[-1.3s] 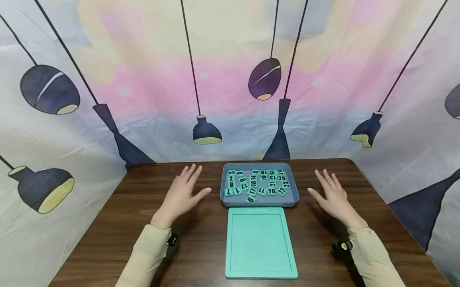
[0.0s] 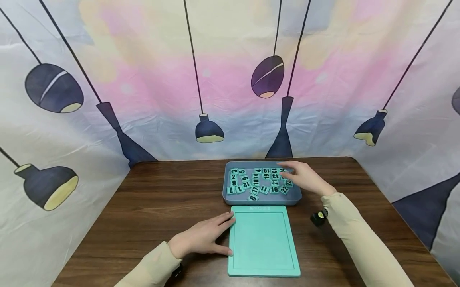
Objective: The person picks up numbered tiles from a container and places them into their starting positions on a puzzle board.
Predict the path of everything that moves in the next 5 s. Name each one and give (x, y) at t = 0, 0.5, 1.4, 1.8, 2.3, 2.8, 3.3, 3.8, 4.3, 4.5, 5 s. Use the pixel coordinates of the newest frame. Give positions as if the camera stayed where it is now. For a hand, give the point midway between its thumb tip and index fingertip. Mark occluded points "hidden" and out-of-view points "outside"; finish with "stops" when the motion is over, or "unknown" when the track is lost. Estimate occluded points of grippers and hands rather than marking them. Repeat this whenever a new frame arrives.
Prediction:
mint number 1 tile: (239, 189) (239, 189) (238, 191) (238, 191) (240, 186) (246, 185) (252, 215) (253, 224) (254, 223) (251, 224) (243, 220)
right hand: (273, 169) (243, 176) (231, 192) (231, 193) (235, 185) (243, 183) (249, 214) (249, 222) (250, 226) (249, 227) (242, 226)

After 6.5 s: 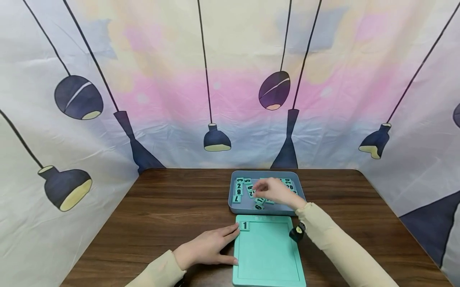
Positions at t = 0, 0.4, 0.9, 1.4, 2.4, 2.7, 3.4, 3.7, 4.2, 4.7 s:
mint number 2 tile: (239, 186) (239, 186) (239, 186) (239, 186) (238, 185) (237, 187) (243, 180) (248, 187) (256, 204) (265, 223)
right hand: (247, 194) (246, 172) (240, 171) (235, 182) (233, 185) (230, 182) (239, 177) (245, 182) (254, 202) (261, 220)

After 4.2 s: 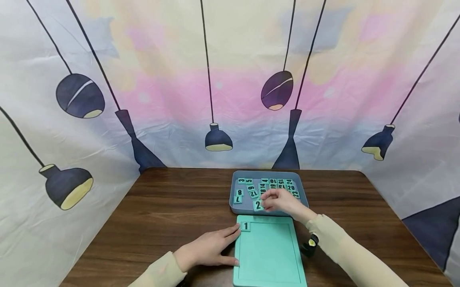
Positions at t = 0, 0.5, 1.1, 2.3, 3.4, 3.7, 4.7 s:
mint number 2 tile: (258, 205) (266, 224) (266, 230) (255, 227) stops
right hand: (255, 203) (262, 220) (262, 228) (251, 226) (250, 188) (248, 169) (244, 175)

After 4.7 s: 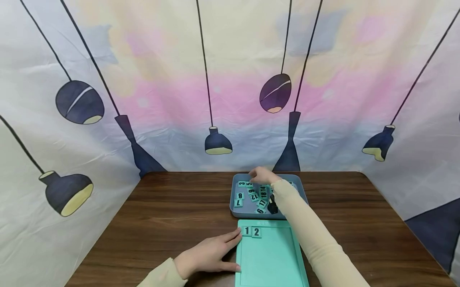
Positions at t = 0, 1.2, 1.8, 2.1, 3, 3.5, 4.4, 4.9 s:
mint number 3 tile: (242, 184) (242, 184) (241, 183) (240, 185) (243, 186) (257, 185) (269, 218) (269, 229)
right hand: (244, 178) (242, 188) (234, 185) (233, 187) (237, 185) (250, 181) (266, 215) (265, 227)

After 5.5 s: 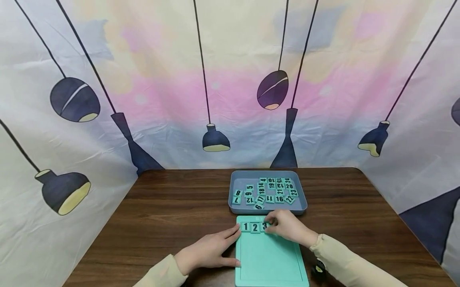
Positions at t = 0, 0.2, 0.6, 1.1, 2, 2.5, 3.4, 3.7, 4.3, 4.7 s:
mint number 4 tile: (262, 180) (262, 180) (262, 180) (262, 180) (262, 180) (262, 180) (263, 181) (262, 182) (266, 182) (271, 184)
right hand: (259, 229) (257, 229) (253, 229) (252, 229) (267, 157) (259, 173) (256, 183) (256, 184) (260, 179) (267, 180)

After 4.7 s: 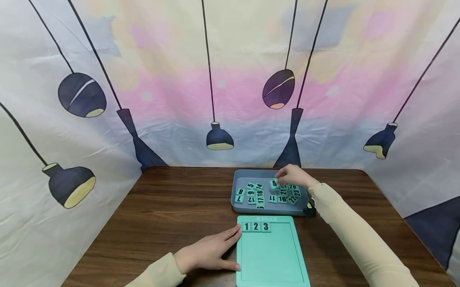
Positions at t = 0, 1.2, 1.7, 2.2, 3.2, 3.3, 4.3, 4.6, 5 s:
mint number 4 tile: (275, 184) (281, 223) (278, 226) stops
right hand: (271, 180) (277, 221) (274, 223) (272, 225) (272, 223) (273, 215) (258, 174) (253, 172) (248, 177)

